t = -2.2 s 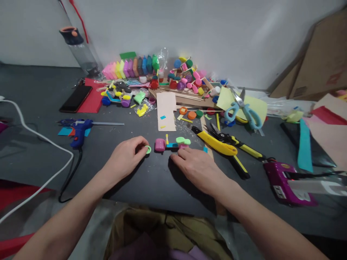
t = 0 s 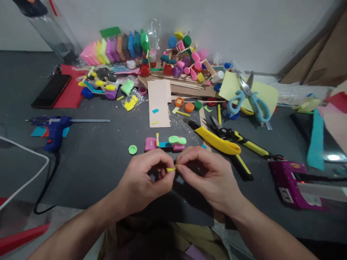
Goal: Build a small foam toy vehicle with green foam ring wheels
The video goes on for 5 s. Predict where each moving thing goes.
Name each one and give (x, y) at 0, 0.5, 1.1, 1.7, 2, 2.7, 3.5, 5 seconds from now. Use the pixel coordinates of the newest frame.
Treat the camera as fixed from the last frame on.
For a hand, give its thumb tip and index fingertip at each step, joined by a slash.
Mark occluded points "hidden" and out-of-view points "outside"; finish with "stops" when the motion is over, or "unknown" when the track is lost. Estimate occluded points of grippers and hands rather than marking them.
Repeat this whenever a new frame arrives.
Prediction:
small yellow foam clay piece: (170, 170) (164, 164) (171, 165) hidden hidden hidden (183, 174) (181, 176)
left hand: (170, 170)/(172, 175) (171, 165)/(164, 161) (175, 168)/(175, 162) (210, 174)/(222, 180) unknown
right hand: (178, 162)/(179, 168) (172, 168)/(173, 174) (180, 166)/(174, 153) (183, 206)/(165, 150) (175, 203)/(169, 166) (177, 179)/(176, 131) (182, 176)/(180, 173) (181, 178)/(175, 174)

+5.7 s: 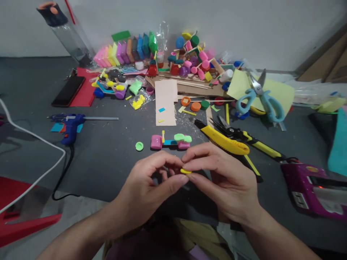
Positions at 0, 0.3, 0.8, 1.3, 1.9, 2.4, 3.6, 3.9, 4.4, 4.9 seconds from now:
small yellow foam clay piece: (185, 171) (185, 170) (187, 169) (179, 165) (164, 160) (167, 162) (171, 172) (174, 173) (178, 174) (179, 169)
small yellow foam clay piece: hidden hidden hidden (189, 175) hidden hidden hidden hidden hidden (171, 177)
left hand: (188, 174)/(187, 171) (187, 169)/(185, 167) (185, 167)/(184, 167) (173, 166)/(176, 168) (169, 162)/(165, 156) (166, 156)/(167, 159) (178, 171)/(184, 164) (173, 169)/(176, 157) (178, 168)/(179, 174) (136, 141)/(138, 135)
right hand: (186, 172)/(184, 172) (186, 172)/(185, 171) (186, 170)/(186, 170) (187, 173)/(190, 177) (171, 179)/(168, 184) (178, 168)/(178, 169) (174, 178)/(162, 156) (178, 178)/(174, 170) (180, 175)/(176, 170) (184, 168)/(179, 168)

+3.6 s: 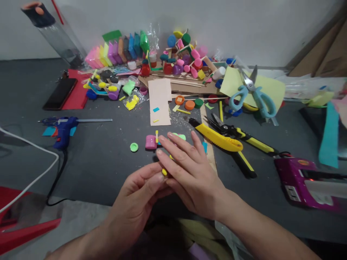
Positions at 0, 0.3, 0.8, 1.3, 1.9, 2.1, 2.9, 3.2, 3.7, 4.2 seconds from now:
green foam ring: (134, 147) (134, 147) (134, 147) (134, 147) (138, 153) (152, 170) (161, 165) stops
small yellow foam clay piece: (164, 172) (167, 172) (171, 173) (172, 168) (174, 164) (171, 171) (173, 166) (169, 165) stops
left hand: (170, 171)/(177, 163) (166, 169)/(169, 156) (171, 168)/(173, 174) (130, 141)/(132, 135) (141, 150)/(141, 152) (153, 168)/(155, 169) (164, 169)/(167, 168) stops
right hand: (167, 177)/(155, 156) (171, 177)/(167, 169) (173, 175)/(168, 170) (177, 167)/(172, 167) (175, 164)/(172, 166) (171, 172)/(168, 172) (173, 165)/(170, 169) (169, 163)/(166, 165) stops

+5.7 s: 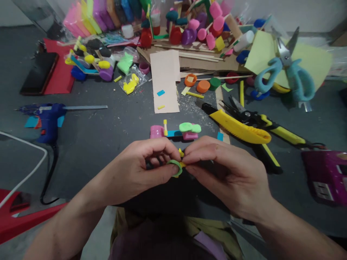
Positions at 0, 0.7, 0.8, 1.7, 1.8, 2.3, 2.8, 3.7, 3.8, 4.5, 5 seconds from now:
green foam ring: (175, 168) (175, 169) (175, 169) (163, 158) (163, 158) (165, 160) (167, 161) (172, 163) (172, 163) (174, 164) (175, 163)
small yellow foam clay piece: (182, 165) (182, 165) (182, 165) (172, 154) (172, 154) (174, 155) (175, 156) (179, 157) (179, 157) (181, 158) (182, 158)
left hand: (179, 168)/(179, 168) (180, 169)/(178, 169) (180, 169)/(178, 168) (167, 154)/(168, 156) (168, 154)/(168, 156) (171, 156)/(170, 158) (174, 157)/(170, 158) (181, 161)/(176, 160) (182, 160)/(177, 159) (183, 161)/(178, 160) (185, 162)/(183, 161)
right hand: (186, 165)/(184, 167) (185, 163)/(185, 169) (187, 163)/(185, 167) (185, 178)/(176, 179) (184, 176)/(184, 180) (190, 173)/(189, 168) (199, 162)/(205, 172) (197, 165)/(203, 166) (196, 167)/(203, 162) (197, 163)/(202, 171) (190, 164)/(189, 161)

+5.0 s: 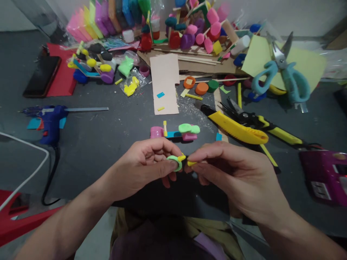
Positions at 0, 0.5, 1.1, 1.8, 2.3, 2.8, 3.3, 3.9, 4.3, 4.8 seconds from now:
green foam ring: (175, 163) (178, 165) (178, 166) (178, 167) (178, 168) (176, 166) (175, 164) (174, 163) (162, 153) (144, 136)
small yellow foam clay piece: (182, 158) (184, 158) (185, 160) (185, 162) (185, 162) (184, 162) (182, 160) (181, 160) (170, 149) (151, 132)
small yellow foam clay piece: (191, 163) (188, 165) (188, 165) (187, 168) (189, 168) (186, 167) (185, 165) (185, 165) (173, 154) (153, 135)
left hand: (184, 162)/(182, 161) (187, 163)/(184, 162) (189, 165)/(184, 165) (188, 167)/(185, 165) (187, 164)/(186, 165) (188, 162)/(186, 166) (187, 164)/(186, 164) (185, 162)/(184, 161) (174, 152)/(171, 150) (154, 132)/(152, 134)
right hand: (189, 164)/(188, 161) (188, 164)/(188, 170) (186, 166)/(191, 171) (189, 166)/(187, 172) (188, 168)/(190, 168) (188, 167)/(188, 170) (189, 161)/(186, 166) (190, 162)/(182, 166) (198, 153)/(192, 153) (193, 145)/(187, 133)

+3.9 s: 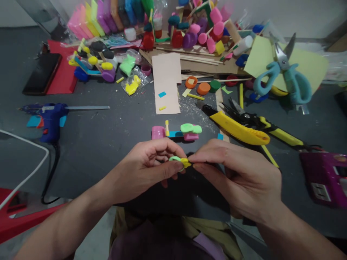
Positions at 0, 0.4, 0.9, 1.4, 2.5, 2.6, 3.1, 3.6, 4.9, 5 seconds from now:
green foam ring: (176, 162) (164, 153) (146, 135) (147, 135) (162, 150) (163, 155) (172, 156) (175, 151) (183, 149) (184, 149)
small toy scooter with pink wheels and green seat: (176, 134) (176, 134) (176, 134) (173, 133) (163, 130) (163, 130) (163, 130) (163, 130) (167, 135) (167, 135)
small yellow foam clay piece: (184, 160) (172, 149) (153, 131) (152, 129) (163, 142) (163, 146) (169, 149) (171, 145) (177, 145) (177, 146)
small yellow foam clay piece: (187, 165) (175, 154) (155, 135) (154, 131) (166, 143) (167, 147) (172, 147) (174, 144) (180, 143) (180, 143)
left hand: (188, 162)/(187, 161) (177, 152)/(173, 150) (157, 132)/(154, 134) (153, 131)/(151, 131) (163, 147)/(159, 147) (165, 151)/(161, 151) (161, 147)/(160, 146) (166, 142)/(169, 137) (170, 146)/(173, 138) (170, 147)/(172, 139)
right hand: (192, 162)/(185, 167) (201, 153)/(195, 153) (195, 145)/(189, 133) (165, 140)/(173, 134) (172, 155)/(175, 149) (168, 158)/(169, 151) (175, 153)/(170, 150) (176, 146)/(174, 151) (184, 143)/(182, 149) (184, 144)/(182, 149)

